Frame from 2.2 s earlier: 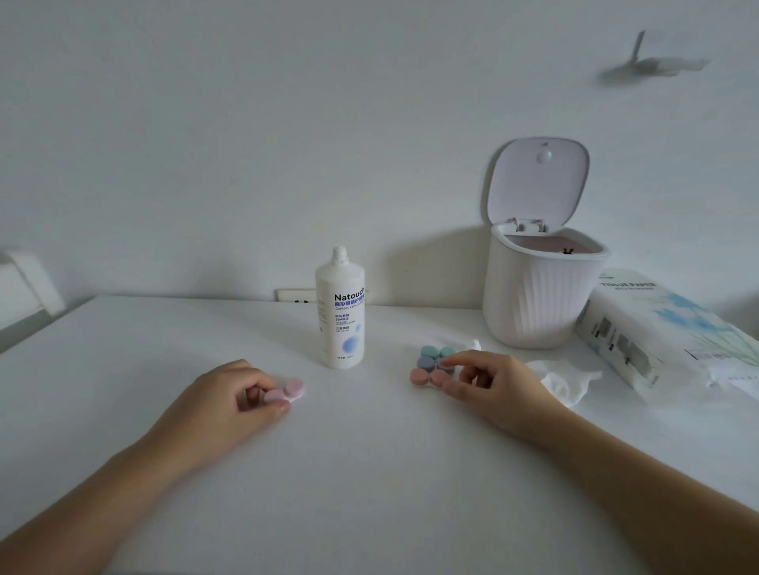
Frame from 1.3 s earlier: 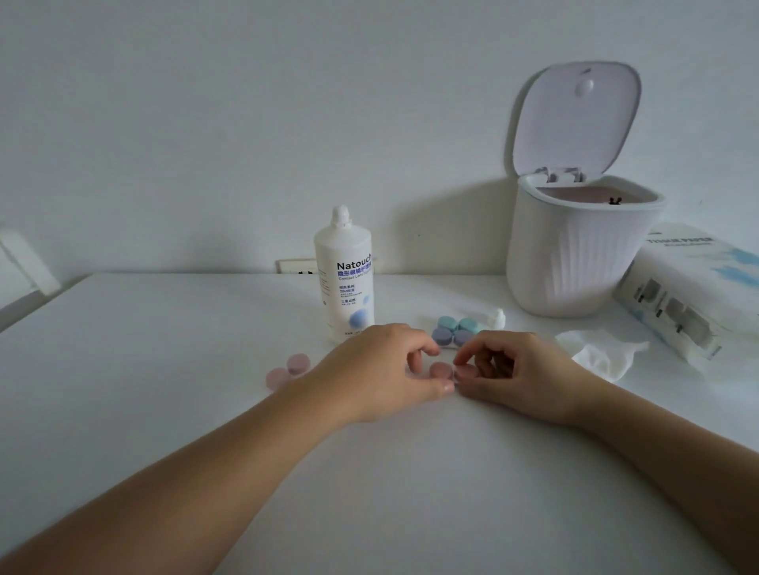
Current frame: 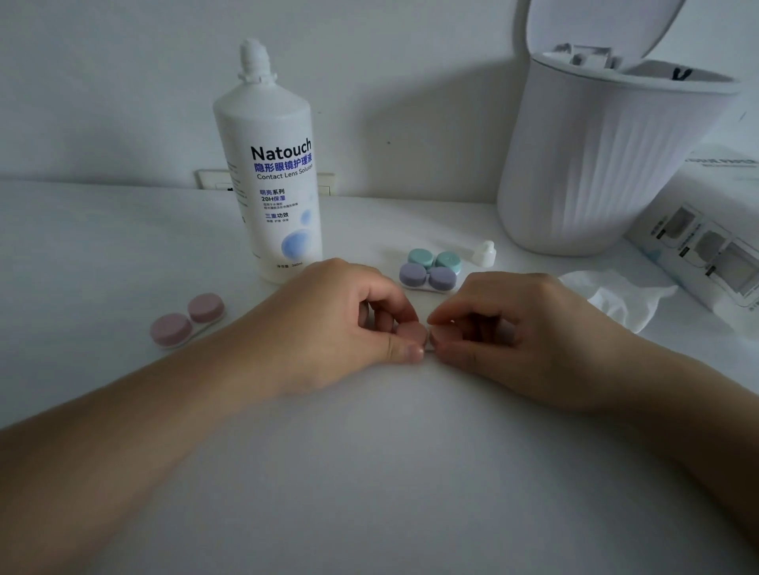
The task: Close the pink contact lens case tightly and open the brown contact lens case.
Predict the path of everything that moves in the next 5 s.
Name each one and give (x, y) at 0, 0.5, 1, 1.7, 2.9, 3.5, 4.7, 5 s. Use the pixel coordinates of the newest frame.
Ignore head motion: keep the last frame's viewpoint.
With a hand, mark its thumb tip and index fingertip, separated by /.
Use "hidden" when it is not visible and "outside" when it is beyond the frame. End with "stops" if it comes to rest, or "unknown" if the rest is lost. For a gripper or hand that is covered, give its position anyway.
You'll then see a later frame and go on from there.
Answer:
brown lens case cap: (446, 334) (451, 343) (452, 342) (454, 344) (484, 297) stops
left hand: (429, 352)/(418, 328) (436, 366)/(426, 333) (432, 372)/(420, 341) (433, 371)/(421, 343) (432, 371)/(425, 345) (435, 371)/(426, 343) (434, 365)/(431, 348) (436, 361)/(421, 349)
right hand: (440, 346)/(434, 333) (456, 359)/(431, 331) (441, 350)/(437, 330) (439, 360)/(428, 321) (475, 300)/(491, 289) (480, 301)/(468, 266) (451, 358)/(450, 340) (450, 361)/(452, 348)

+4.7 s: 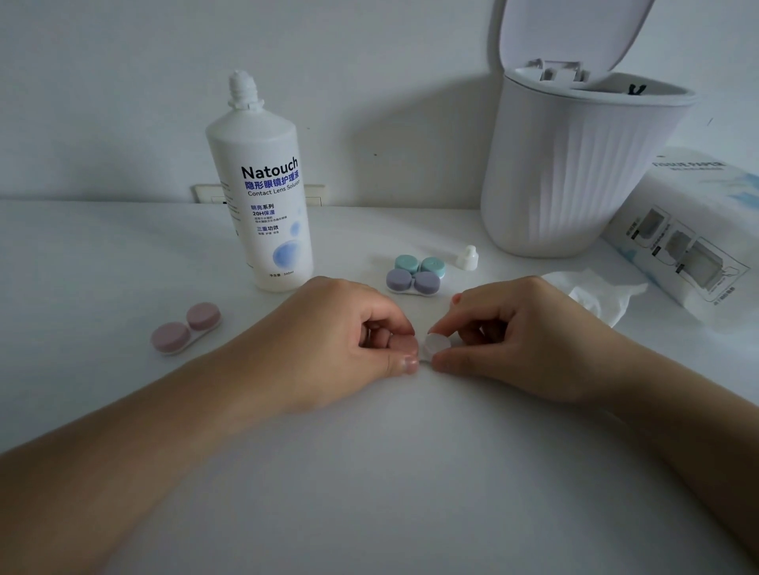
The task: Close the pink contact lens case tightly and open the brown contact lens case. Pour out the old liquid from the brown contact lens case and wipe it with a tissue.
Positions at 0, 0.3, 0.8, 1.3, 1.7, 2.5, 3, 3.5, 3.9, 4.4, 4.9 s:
brown lens case cap: (403, 344) (402, 344) (403, 350) (402, 349) (403, 349) (402, 348) (402, 347) (402, 345) (384, 294) (371, 307) hidden
left hand: (417, 364)/(415, 348) (419, 360)/(406, 349) (429, 390)/(422, 321) (424, 377)/(427, 327) (427, 372)/(435, 310) (426, 383)/(421, 345) (425, 378)/(414, 344) (415, 360)/(435, 332) (410, 301)/(398, 289) (384, 312)/(383, 296) (409, 378)/(411, 341)

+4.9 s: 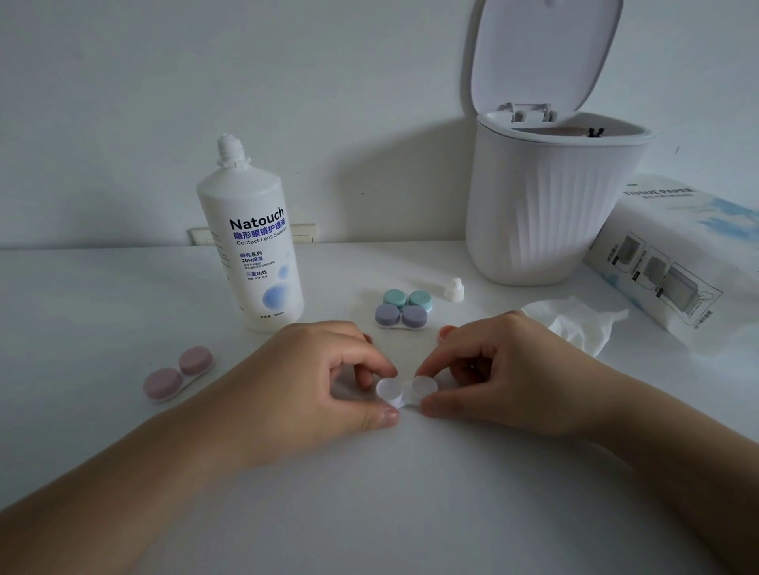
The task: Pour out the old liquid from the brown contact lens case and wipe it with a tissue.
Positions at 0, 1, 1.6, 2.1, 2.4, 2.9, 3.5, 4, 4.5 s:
white base of the brown contact lens case: (407, 391) (408, 389) (406, 385) (404, 356) (434, 277) (521, 86) (539, 112) (561, 98) hidden
crumpled white tissue: (575, 325) (569, 330) (564, 296) (564, 300) (566, 299) (573, 297) (570, 299) stops
left hand: (397, 416)/(398, 377) (396, 410)/(394, 387) (397, 403)/(391, 388) (392, 371)/(388, 354) (427, 286)/(423, 274) (507, 86)/(496, 94) (541, 105)/(552, 105) (571, 64)/(578, 92) (547, 59)/(559, 101)
right hand: (417, 400)/(414, 382) (567, 328)/(551, 308) (554, 295)/(556, 295) (551, 298)/(556, 301) (553, 297)/(555, 299) (547, 299)/(554, 298) (550, 300)/(552, 301) stops

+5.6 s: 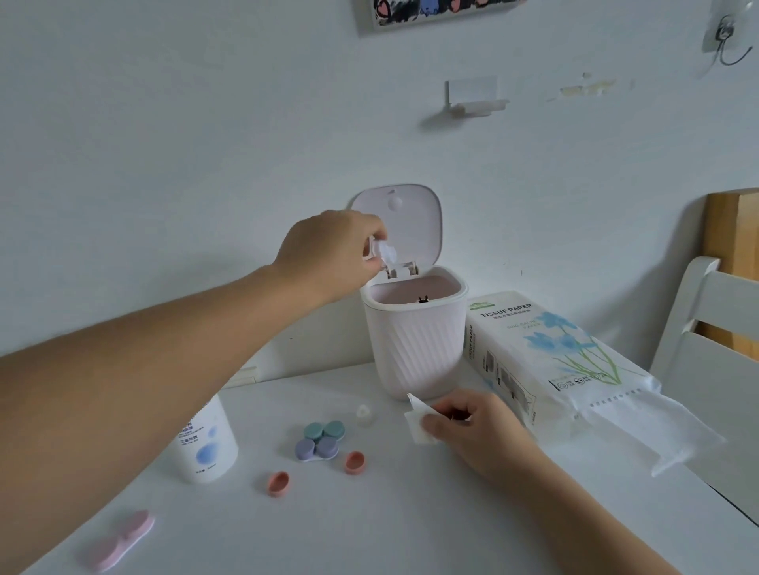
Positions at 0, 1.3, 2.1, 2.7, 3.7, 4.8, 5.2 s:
white base of the brown contact lens case: (383, 251) (325, 451) (340, 471) (333, 469) (327, 462) (332, 478) (339, 473)
crumpled white tissue: (423, 421) (355, 419) (353, 447) (353, 447) (348, 433) (355, 468) (355, 493)
left hand: (376, 252)/(383, 242) (322, 472)/(320, 446) (342, 491)/(317, 474) (339, 485)/(317, 467) (327, 462)/(324, 431) (335, 499)/(334, 463) (329, 483)/(338, 451)
right hand: (426, 418)/(428, 424) (351, 417)/(351, 435) (344, 444)/(342, 477) (341, 447)/(346, 481) (349, 424)/(341, 449) (342, 462)/(338, 479) (340, 487)/(339, 492)

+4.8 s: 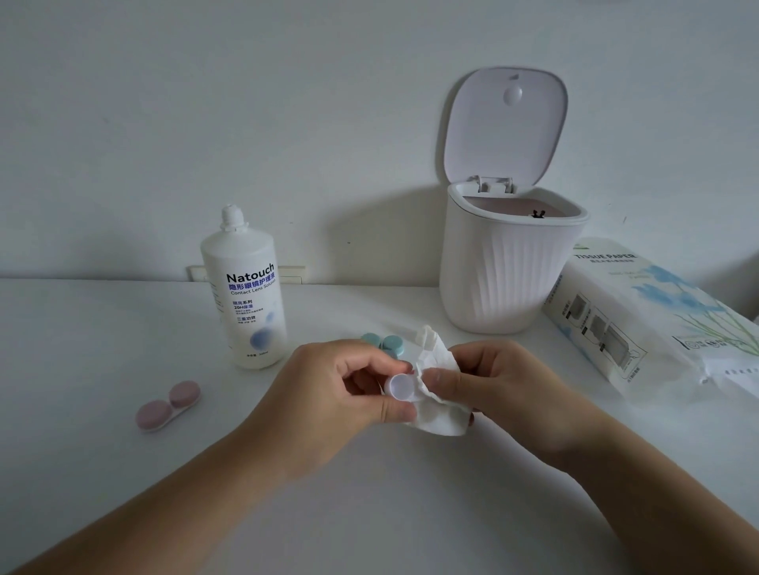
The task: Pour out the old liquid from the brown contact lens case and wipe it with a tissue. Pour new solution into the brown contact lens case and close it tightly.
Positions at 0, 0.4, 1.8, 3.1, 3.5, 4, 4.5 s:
white base of the brown contact lens case: (416, 388) (416, 385) (419, 376) (419, 387) (414, 389) (405, 363) (403, 361)
crumpled white tissue: (438, 383) (433, 409) (442, 360) (443, 365) (442, 383) (485, 329) (466, 409)
left hand: (421, 410)/(416, 373) (405, 394)/(416, 362) (428, 387)/(392, 380) (424, 402)/(390, 389) (417, 405)/(403, 383) (404, 368)/(391, 363) (402, 375)/(393, 356)
right hand: (426, 373)/(413, 391) (421, 400)/(409, 405) (434, 358)/(417, 367) (424, 362)/(422, 392) (425, 385)/(429, 409) (481, 333)/(479, 333) (437, 370)/(432, 321)

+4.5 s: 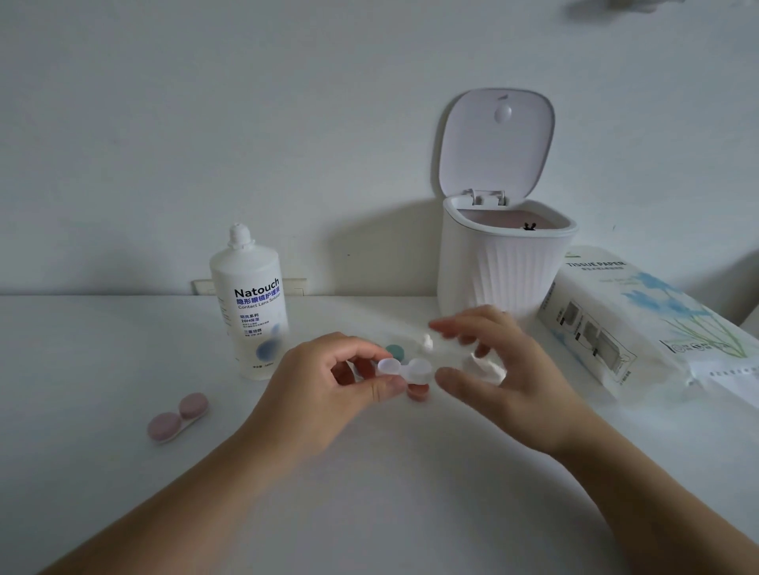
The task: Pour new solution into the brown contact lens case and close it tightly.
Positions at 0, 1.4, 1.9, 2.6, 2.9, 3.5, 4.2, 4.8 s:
white base of the brown contact lens case: (404, 370) (400, 340) (409, 345) (396, 361) (393, 369) (388, 378) stops
white Natouch solution bottle: (251, 307) (248, 306) (258, 309) (298, 330) (302, 339) stops
left hand: (404, 383)/(394, 365) (279, 313)/(249, 268) (284, 325)/(258, 286) (303, 366)/(298, 298) (296, 364)/(302, 301) (286, 358)/(298, 302) (280, 358)/(304, 305) (273, 353)/(305, 306)
right hand: (437, 378)/(431, 330) (407, 349)/(405, 334) (415, 355)/(413, 341) (406, 374)/(402, 358) (402, 382)/(397, 364) (396, 391)/(392, 371) stops

